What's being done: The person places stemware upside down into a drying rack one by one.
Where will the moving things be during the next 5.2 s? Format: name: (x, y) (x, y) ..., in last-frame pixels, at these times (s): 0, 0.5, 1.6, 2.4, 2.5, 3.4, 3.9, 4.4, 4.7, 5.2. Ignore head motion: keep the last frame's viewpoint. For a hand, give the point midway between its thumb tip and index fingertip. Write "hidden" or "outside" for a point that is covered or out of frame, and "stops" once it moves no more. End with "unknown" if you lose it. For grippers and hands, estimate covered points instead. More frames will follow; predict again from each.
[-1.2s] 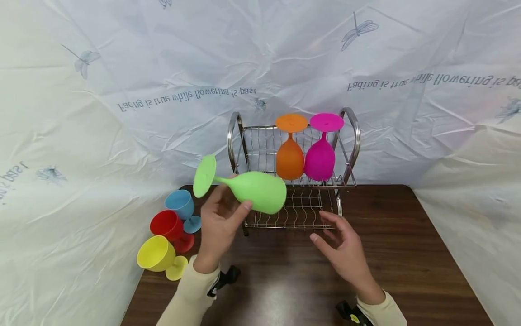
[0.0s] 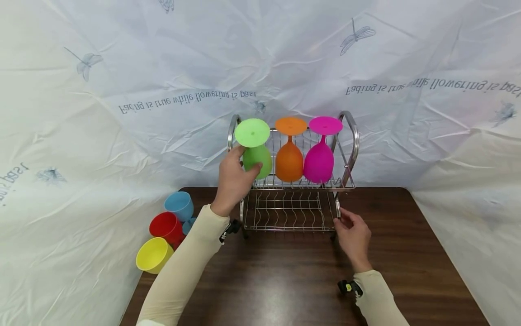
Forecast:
yellow plastic goblet: (158, 257) (158, 257) (158, 257) (158, 257) (158, 257) (161, 258) (162, 258) (159, 257) (164, 255) (205, 247)
left hand: (258, 153) (258, 153) (258, 152) (183, 206) (170, 216) (150, 257) (153, 257) (152, 258) (159, 255) (203, 245)

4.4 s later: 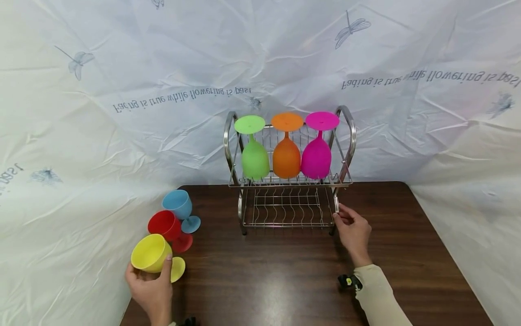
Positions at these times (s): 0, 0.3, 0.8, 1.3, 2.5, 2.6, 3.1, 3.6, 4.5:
yellow plastic goblet: (156, 256) (161, 255) (202, 245) (250, 238) (275, 251) (275, 251) (274, 237) stops
left hand: (150, 257) (157, 254) (200, 243) (254, 238) (290, 253) (291, 252) (269, 241) (260, 241) (265, 234)
right hand: (341, 210) (341, 211) (342, 213) (321, 221) (289, 250) (290, 250) (299, 240) (301, 237) (302, 237)

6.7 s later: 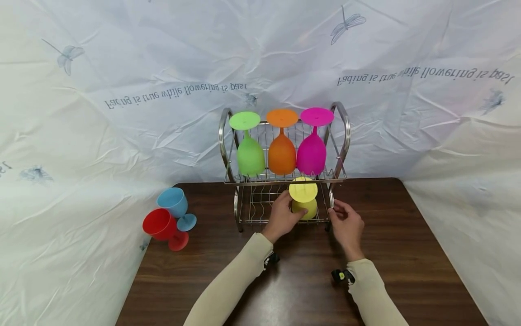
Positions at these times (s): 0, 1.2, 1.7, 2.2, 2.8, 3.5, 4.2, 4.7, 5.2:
left hand: (308, 203) (311, 202) (295, 206) (240, 214) (163, 229) (153, 230) (158, 228) (156, 231) (170, 233)

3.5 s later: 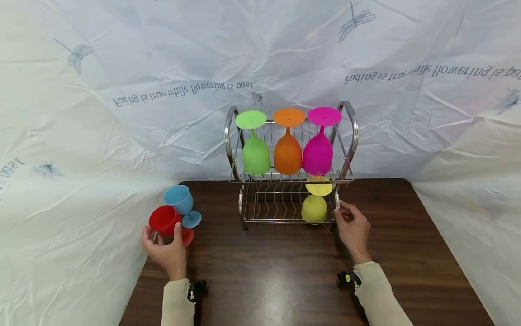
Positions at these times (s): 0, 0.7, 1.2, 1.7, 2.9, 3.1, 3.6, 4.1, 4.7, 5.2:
red plastic goblet: (168, 224) (169, 224) (165, 226) (178, 228) (270, 245) (274, 244) (275, 242) (276, 226) (275, 220) (273, 220)
left hand: (159, 227) (164, 225) (162, 228) (175, 230) (276, 249) (281, 249) (283, 246) (273, 234) (265, 223) (266, 218)
right hand: (341, 206) (341, 206) (341, 206) (342, 209) (296, 244) (292, 245) (291, 245) (299, 231) (304, 224) (302, 224)

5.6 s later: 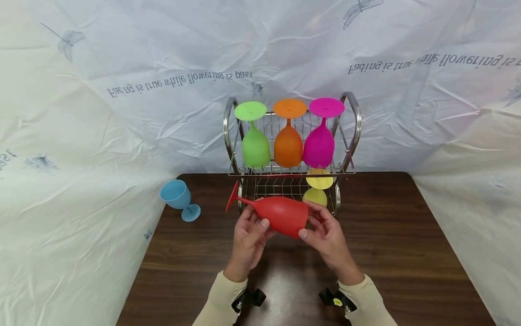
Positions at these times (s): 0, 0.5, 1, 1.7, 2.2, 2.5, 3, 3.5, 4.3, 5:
red plastic goblet: (274, 213) (269, 206) (274, 201) (283, 198) (287, 198) stops
left hand: (267, 211) (264, 205) (273, 202) (285, 197) (290, 197) (291, 198) (290, 197) (282, 197) (194, 209) (172, 206)
right hand: (303, 218) (312, 211) (338, 203) (342, 201) stops

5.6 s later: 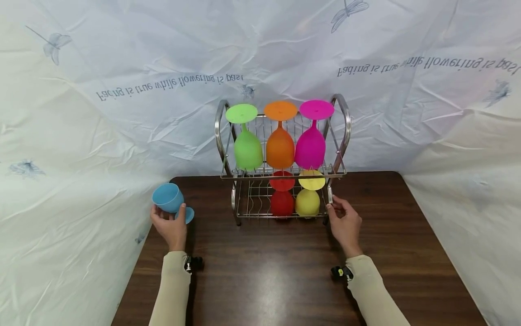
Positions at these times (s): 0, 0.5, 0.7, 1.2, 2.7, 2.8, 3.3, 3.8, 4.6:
blue plastic goblet: (171, 201) (171, 200) (171, 200) (179, 208) (267, 226) (270, 227) (275, 233) (275, 232) (272, 219)
left hand: (167, 204) (166, 200) (167, 201) (174, 208) (274, 230) (278, 232) (286, 238) (286, 238) (258, 234)
right hand: (334, 201) (334, 201) (334, 201) (334, 201) (299, 227) (296, 229) (289, 234) (290, 234) (300, 223)

